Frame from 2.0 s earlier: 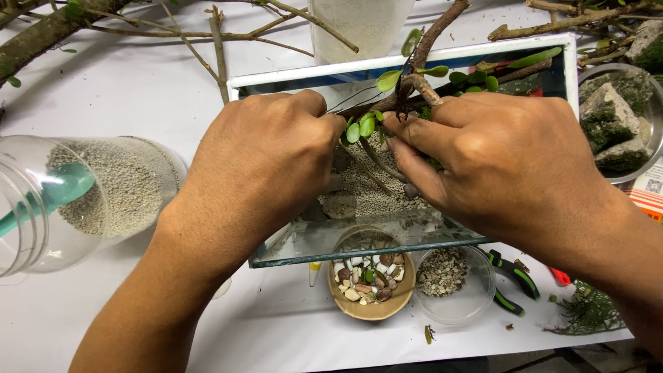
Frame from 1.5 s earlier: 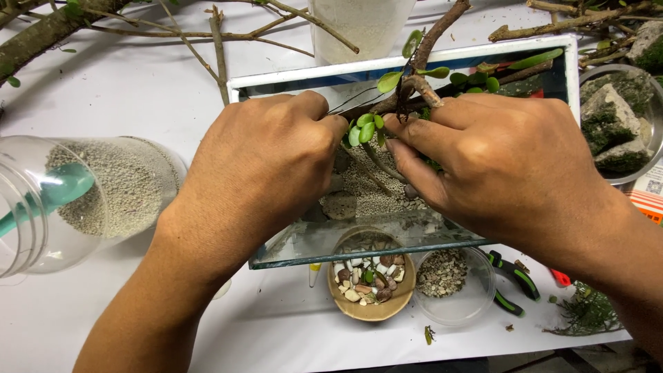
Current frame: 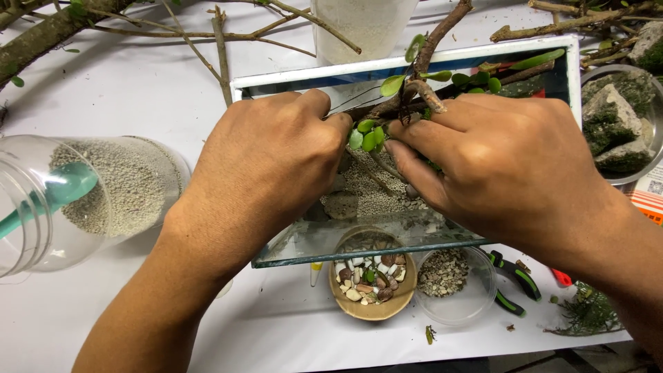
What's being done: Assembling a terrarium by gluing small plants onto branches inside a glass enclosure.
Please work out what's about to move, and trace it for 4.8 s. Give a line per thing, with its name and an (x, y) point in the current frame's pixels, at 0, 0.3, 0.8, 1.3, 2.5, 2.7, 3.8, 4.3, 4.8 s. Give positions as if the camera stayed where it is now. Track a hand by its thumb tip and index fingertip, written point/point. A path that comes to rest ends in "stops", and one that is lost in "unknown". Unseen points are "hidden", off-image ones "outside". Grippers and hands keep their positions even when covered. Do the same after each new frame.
right hand: (393, 139)/(414, 138) (391, 149)/(388, 130) (391, 160)/(397, 148) (390, 165)/(404, 153) (390, 145)/(394, 121) stops

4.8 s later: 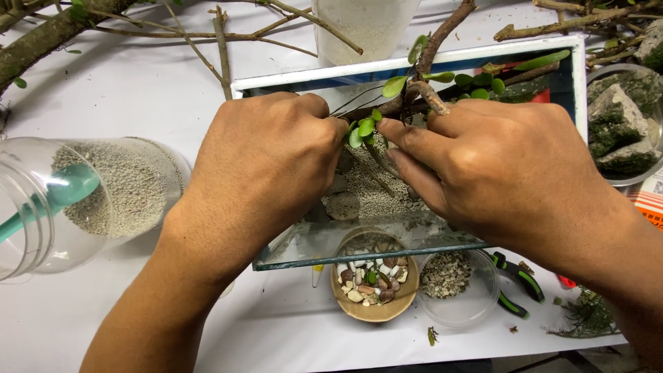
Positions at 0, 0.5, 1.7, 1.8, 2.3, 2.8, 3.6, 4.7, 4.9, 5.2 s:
right hand: (392, 146)/(391, 124) (395, 147)/(395, 119) (395, 143)/(403, 121) (395, 143)/(403, 119) (395, 142)/(403, 121) (394, 145)/(405, 122) (395, 146)/(407, 123) (394, 143)/(416, 131) (393, 145)/(406, 124) (391, 147)/(400, 121)

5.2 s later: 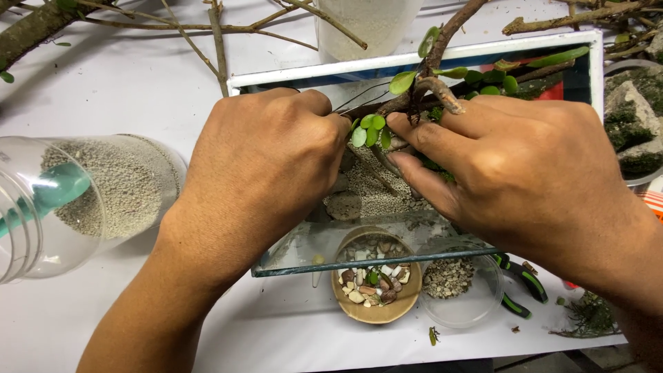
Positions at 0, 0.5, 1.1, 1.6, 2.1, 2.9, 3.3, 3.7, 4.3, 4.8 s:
right hand: (395, 147)/(404, 119) (394, 146)/(404, 121) (392, 148)/(403, 123) (396, 157)/(404, 126) (400, 166)/(410, 141) (398, 151)/(445, 163) (396, 167)/(404, 130) (395, 167)/(402, 125) (397, 155)/(409, 129) (401, 148)/(415, 131)

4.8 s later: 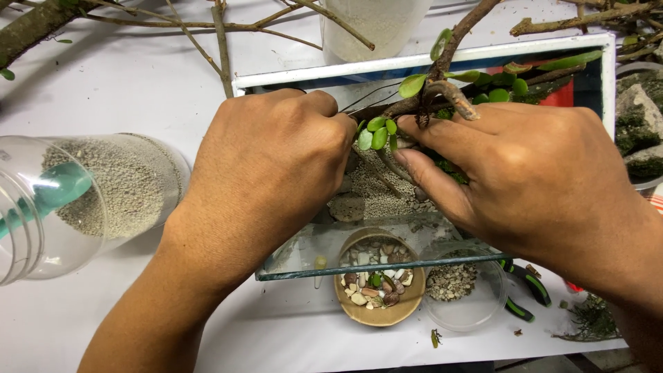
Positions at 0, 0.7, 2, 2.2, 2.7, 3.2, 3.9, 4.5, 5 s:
right hand: (407, 151)/(421, 134) (407, 149)/(416, 129) (408, 152)/(419, 129) (407, 151)/(418, 127) (404, 155)/(439, 143) (405, 154)/(422, 129) (407, 149)/(428, 130) (407, 149)/(436, 135) (411, 145)/(437, 133)

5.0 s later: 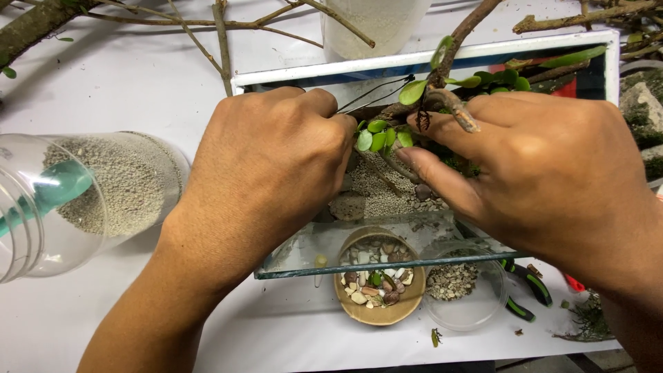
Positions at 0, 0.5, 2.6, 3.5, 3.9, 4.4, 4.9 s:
green leafy plant sprig: (380, 136) (382, 134) (378, 132) (369, 131) (329, 141) (323, 124) (330, 106)
metal tweezers: hidden hidden hidden hidden (339, 151) (299, 140) (309, 119)
small white glue bottle: hidden hidden hidden (412, 135) (415, 138) (416, 132) (432, 142)
left hand: (334, 138)/(312, 153) (336, 128)/(315, 153) (324, 131)/(309, 143) (315, 144)/(310, 157) (277, 188)/(312, 171) (286, 154)/(295, 186) (302, 155)/(310, 143)
right hand: (411, 144)/(437, 132) (656, 228)/(633, 226) unknown

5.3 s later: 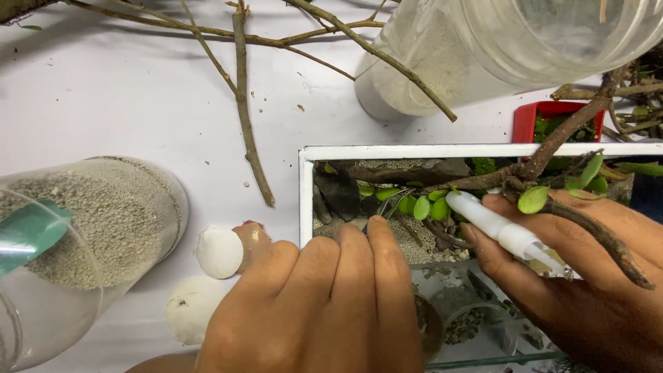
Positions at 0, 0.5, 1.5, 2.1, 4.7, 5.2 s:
green leafy plant sprig: (415, 202) (414, 199) (416, 197) (415, 197) (451, 223) (438, 221)
metal tweezers: (387, 208) (383, 205) (395, 202) (394, 202) (418, 225) (415, 225)
small white glue bottle: (494, 225) (521, 279) (482, 242) (480, 237) (645, 293) (489, 252)
left hand: (384, 261)/(381, 232) (372, 235)/(377, 232) (389, 245)/(380, 227) (382, 249)/(380, 225) (392, 243)/(381, 241) (394, 237)/(382, 254)
right hand: (502, 258)/(465, 218) (490, 284)/(501, 245) (476, 255)/(469, 203) (477, 250)/(471, 198) (617, 308)/outside (489, 282)/(507, 260)

